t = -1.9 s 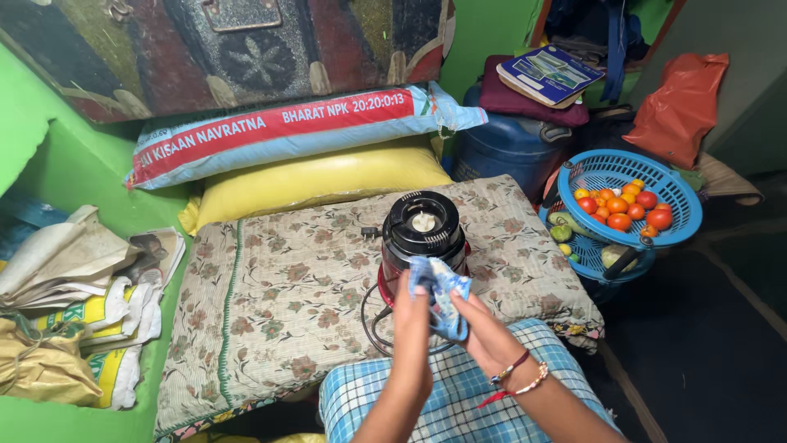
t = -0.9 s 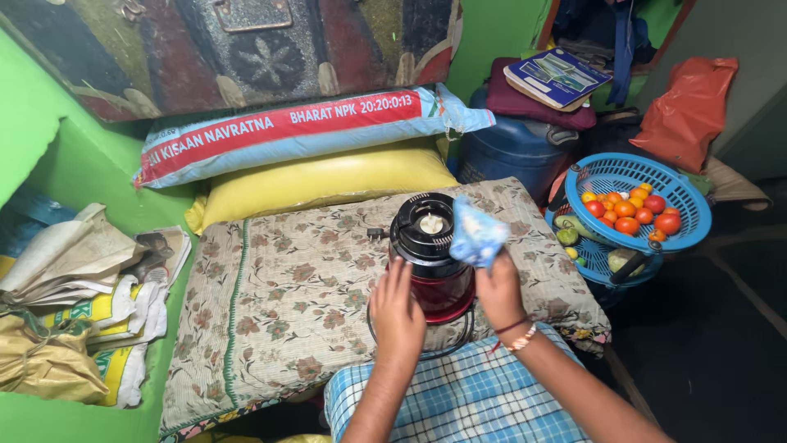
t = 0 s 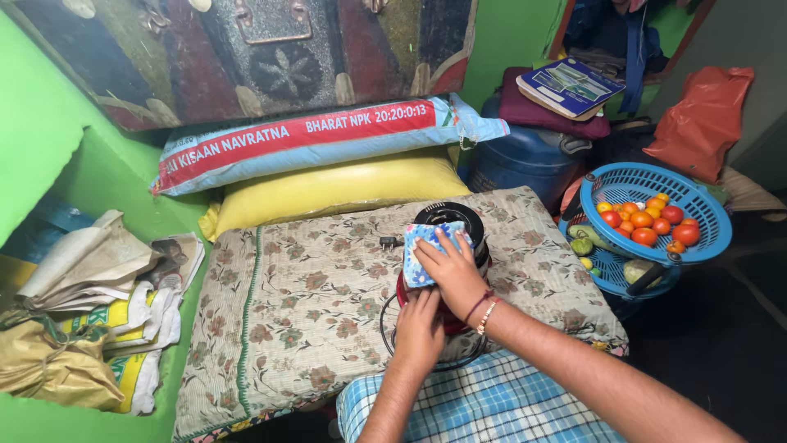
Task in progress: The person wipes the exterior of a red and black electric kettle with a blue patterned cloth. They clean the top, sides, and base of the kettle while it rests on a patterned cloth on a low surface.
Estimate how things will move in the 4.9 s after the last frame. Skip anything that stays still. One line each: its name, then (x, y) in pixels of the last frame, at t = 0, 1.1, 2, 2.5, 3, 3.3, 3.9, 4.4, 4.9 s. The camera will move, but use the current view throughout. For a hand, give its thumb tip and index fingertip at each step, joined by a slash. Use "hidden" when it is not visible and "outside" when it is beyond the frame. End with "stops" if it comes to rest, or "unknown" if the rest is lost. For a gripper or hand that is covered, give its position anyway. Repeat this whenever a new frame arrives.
blue floral cleaning cloth: (430, 250) (455, 213) (454, 262) (467, 275) (479, 269) (447, 281) (403, 272) (396, 266) (428, 287)
left hand: (436, 324)/(435, 288) (433, 324)/(438, 273) (440, 315)/(428, 271) (439, 318)/(431, 268) (438, 317)/(427, 271) (429, 317)/(402, 293) (430, 313)/(393, 302) (421, 310)/(385, 303) (413, 320)/(384, 287)
right hand: (435, 271)/(416, 249) (473, 213)/(455, 202) (478, 292)/(450, 259) (492, 294)/(465, 271) (499, 290)/(478, 262) (469, 308)/(447, 276) (411, 297)/(400, 276) (404, 289)/(395, 274) (450, 300)/(429, 291)

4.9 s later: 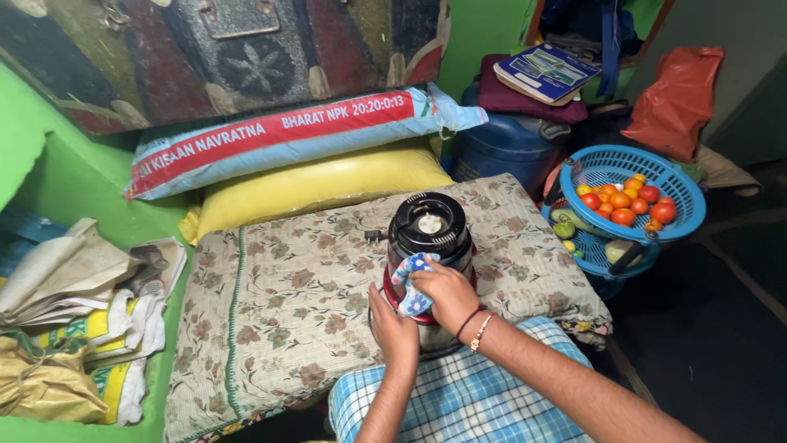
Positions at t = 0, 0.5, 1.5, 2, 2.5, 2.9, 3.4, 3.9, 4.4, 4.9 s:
blue floral cleaning cloth: (413, 281) (424, 281) (380, 246) (394, 262) (422, 283) (459, 272) (440, 258) (418, 244) (421, 247) (450, 226)
left hand: (400, 315)/(370, 283) (401, 311)/(380, 276) (405, 303)/(373, 279) (409, 307)/(378, 276) (417, 317)/(387, 275) (416, 314)/(394, 274) (413, 327)/(419, 286) (417, 328)/(421, 289) (415, 328)/(418, 285) (415, 329)/(425, 280)
right hand: (435, 293)/(415, 285) (442, 296)/(422, 280) (378, 275)/(375, 268) (395, 298)/(385, 284) (442, 297)/(420, 289) (480, 288)/(458, 276) (466, 279)/(439, 252) (420, 266)/(402, 242) (434, 263)/(413, 240) (473, 247)/(455, 218)

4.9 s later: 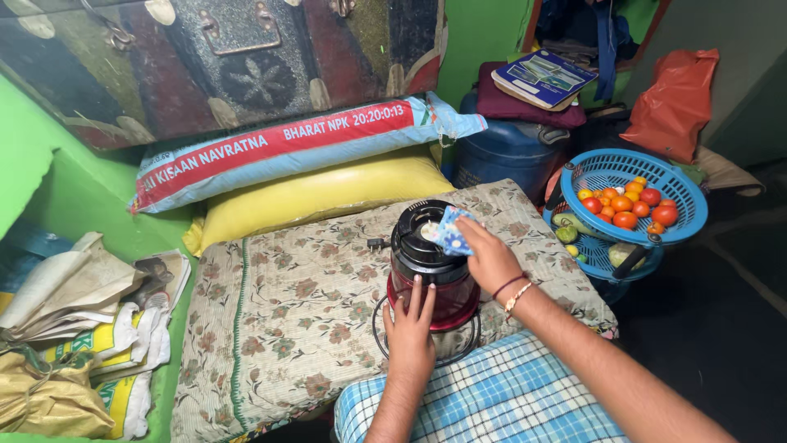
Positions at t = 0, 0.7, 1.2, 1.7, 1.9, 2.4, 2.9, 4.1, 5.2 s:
blue floral cleaning cloth: (454, 231) (426, 211) (416, 218) (427, 240) (442, 251) (443, 259) (441, 277) (416, 282) (485, 277)
left hand: (421, 335)/(430, 286) (422, 337)/(433, 285) (422, 338)/(434, 286) (422, 340)/(432, 289) (417, 337)/(430, 286) (417, 337)/(424, 285) (418, 334)/(422, 291) (416, 338)/(424, 302) (441, 317)/(440, 281)
right hand: (477, 252)/(458, 223) (446, 216)/(428, 201) (428, 236)/(399, 223) (445, 260)/(414, 250) (463, 268)/(431, 259) (472, 281)/(441, 250) (457, 304)/(432, 276) (440, 297)/(413, 280) (502, 279)/(485, 275)

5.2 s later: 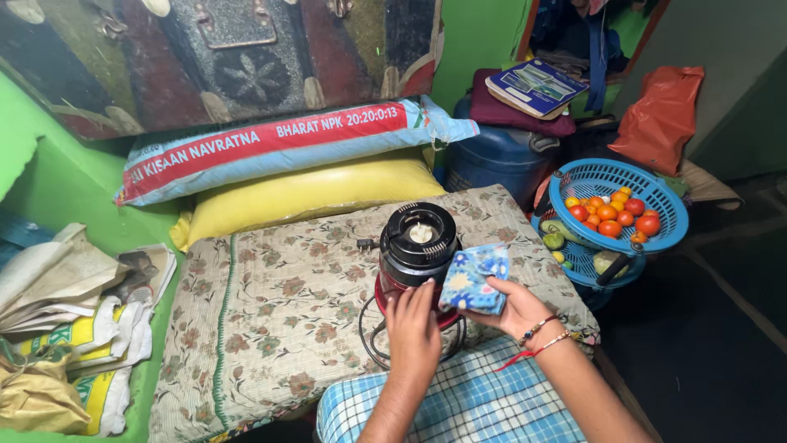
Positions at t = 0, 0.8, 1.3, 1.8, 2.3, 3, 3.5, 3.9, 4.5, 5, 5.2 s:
blue floral cleaning cloth: (475, 278) (457, 304) (464, 295) (478, 291) (459, 247) (422, 251) (436, 257) (445, 233) (431, 211) (414, 209) (411, 217)
left hand: (430, 316)/(430, 280) (468, 351)/(465, 305) (464, 344)/(463, 300) (421, 325)/(418, 281) (404, 325)/(416, 280) (406, 332)/(416, 290) (401, 332)/(413, 284) (402, 334)/(418, 284) (403, 336)/(422, 283) stops
right hand: (491, 281)/(475, 276) (473, 298)/(454, 298) (468, 307)/(457, 301) (485, 285)/(477, 280) (467, 275)/(455, 257) (412, 274)/(398, 248) (456, 280)/(424, 256) (471, 255)/(444, 224) (447, 214)/(428, 201) (418, 230)/(391, 220) (419, 245)/(392, 232)

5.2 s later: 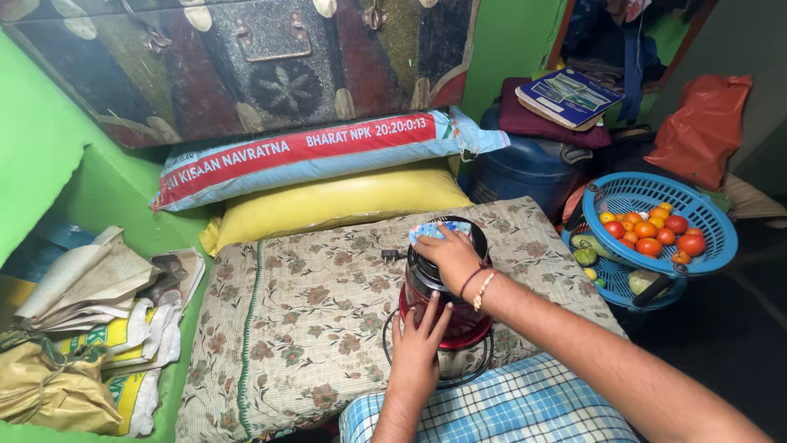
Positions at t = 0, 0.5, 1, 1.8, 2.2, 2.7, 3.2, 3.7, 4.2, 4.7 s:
blue floral cleaning cloth: (435, 233) (434, 225) (453, 224) (477, 279) (498, 276) (458, 294) (449, 303) (429, 296) (400, 272) (412, 286)
left hand: (427, 356)/(450, 304) (427, 357)/(452, 304) (428, 360)/(453, 308) (427, 352)/(452, 304) (426, 353)/(451, 303) (428, 355)/(449, 312) (428, 358)/(440, 330) (433, 362)/(435, 326) (439, 365)/(446, 331) (430, 360)/(436, 329)
right hand: (443, 261)/(416, 247) (448, 245)/(417, 234) (465, 227)/(446, 212) (498, 295)/(483, 255) (507, 282)/(505, 253) (472, 326)/(460, 285) (454, 330)/(441, 296) (427, 324)/(416, 297) (395, 293)/(386, 281) (414, 306)/(397, 286)

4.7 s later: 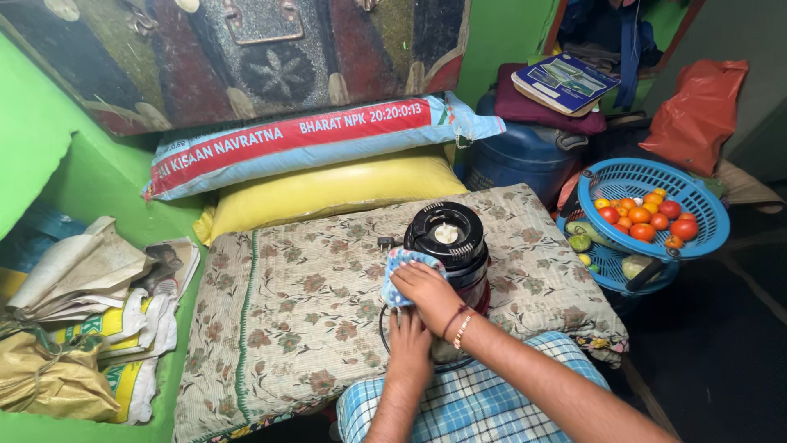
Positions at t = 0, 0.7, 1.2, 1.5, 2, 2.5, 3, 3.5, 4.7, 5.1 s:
blue floral cleaning cloth: (407, 274) (461, 274) (432, 263) (421, 260) (426, 286) (461, 324) (466, 268) (449, 271) (455, 303) (457, 316)
left hand: (426, 348)/(432, 317) (415, 344)/(434, 300) (416, 345)/(412, 313) (416, 351)/(411, 329) (403, 327)/(392, 290) (402, 322)/(396, 284) (401, 321)/(393, 285) (400, 327)/(395, 288) stops
right hand: (410, 295)/(392, 275) (487, 297)/(465, 261) (424, 296)/(410, 275) (414, 300)/(402, 281) (426, 316)/(411, 300) (456, 346)/(449, 348) (492, 283)/(465, 254) (442, 296)/(431, 287) (475, 324)/(440, 311) (476, 336)/(445, 327)

